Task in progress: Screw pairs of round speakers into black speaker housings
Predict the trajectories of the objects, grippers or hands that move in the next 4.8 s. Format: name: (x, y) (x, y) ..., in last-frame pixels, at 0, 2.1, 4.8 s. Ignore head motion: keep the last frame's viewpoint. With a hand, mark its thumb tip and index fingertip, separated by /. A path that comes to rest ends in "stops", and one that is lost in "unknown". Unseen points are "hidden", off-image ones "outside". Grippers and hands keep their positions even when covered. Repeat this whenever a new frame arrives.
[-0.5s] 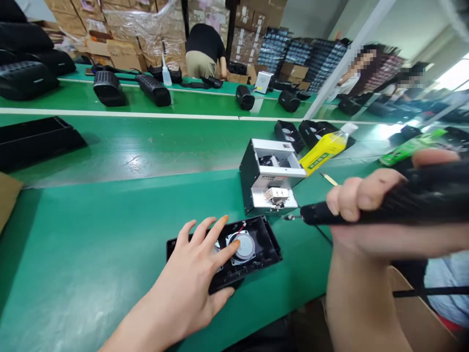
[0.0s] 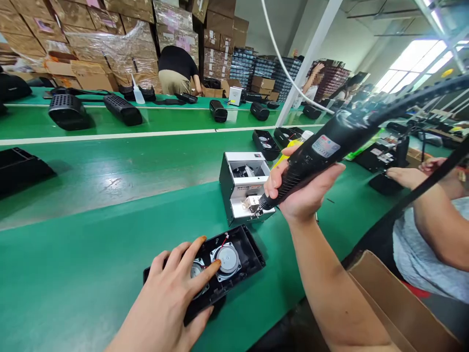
black electric screwdriver: (317, 156) (261, 280) hidden
left hand: (198, 297)/(219, 264) (218, 309)/(225, 265) (197, 320)/(209, 280)
right hand: (340, 161)/(283, 156) (256, 246)/(246, 297) unknown

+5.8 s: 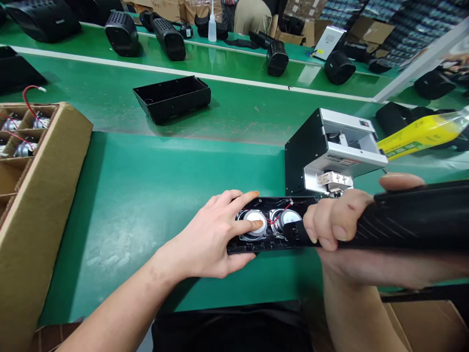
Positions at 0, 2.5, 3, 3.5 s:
left hand: (249, 254)/(259, 229) (236, 259)/(255, 223) (241, 261)/(257, 222) (241, 260)/(258, 222)

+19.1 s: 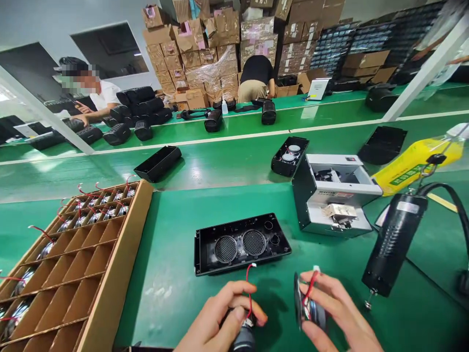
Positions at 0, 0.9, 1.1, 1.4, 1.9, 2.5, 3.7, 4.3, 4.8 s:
round speaker with red wire: hidden (335, 272) (277, 244) (251, 236) (247, 235) (248, 237) hidden (248, 234) (250, 234)
round speaker with red wire: (242, 332) (231, 323) (226, 317) (224, 306) (220, 291) (220, 299) (200, 252) (226, 243) (228, 241)
left hand: (243, 307)/(252, 292) (244, 316)/(246, 325) (238, 313)/(240, 319) (230, 281)/(231, 292) (225, 319)/(231, 286) (212, 314)/(222, 283) (195, 259)/(203, 235) (218, 252)/(229, 240) (221, 251)/(232, 236)

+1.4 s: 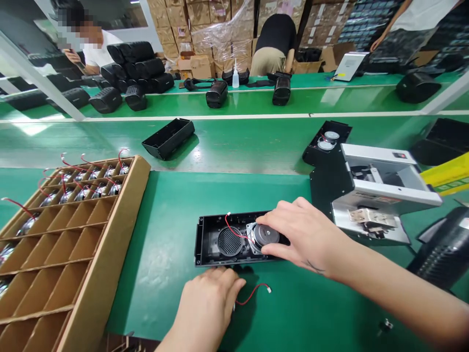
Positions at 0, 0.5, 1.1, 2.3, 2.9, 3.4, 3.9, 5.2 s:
black electric screwdriver: (442, 256) (442, 256) (442, 256) (442, 256) (442, 256) (442, 256) (442, 256) (432, 262)
round speaker with red wire: (226, 308) (222, 290) (221, 298) (205, 256) (231, 239) (234, 238) (234, 238) (242, 236)
left hand: (234, 281)/(233, 292) (226, 324)/(234, 286) (212, 313)/(223, 281) (198, 263)/(210, 237) (222, 248)/(235, 235) (225, 248)/(240, 234) (227, 248)/(240, 234) (247, 242)/(264, 217)
right hand: (263, 248)/(260, 225) (263, 242)/(256, 227) (266, 243)/(255, 227) (246, 233)/(246, 235) (270, 235)/(268, 236) (271, 235)/(269, 235) (271, 235)/(270, 236) (447, 257)/(456, 239)

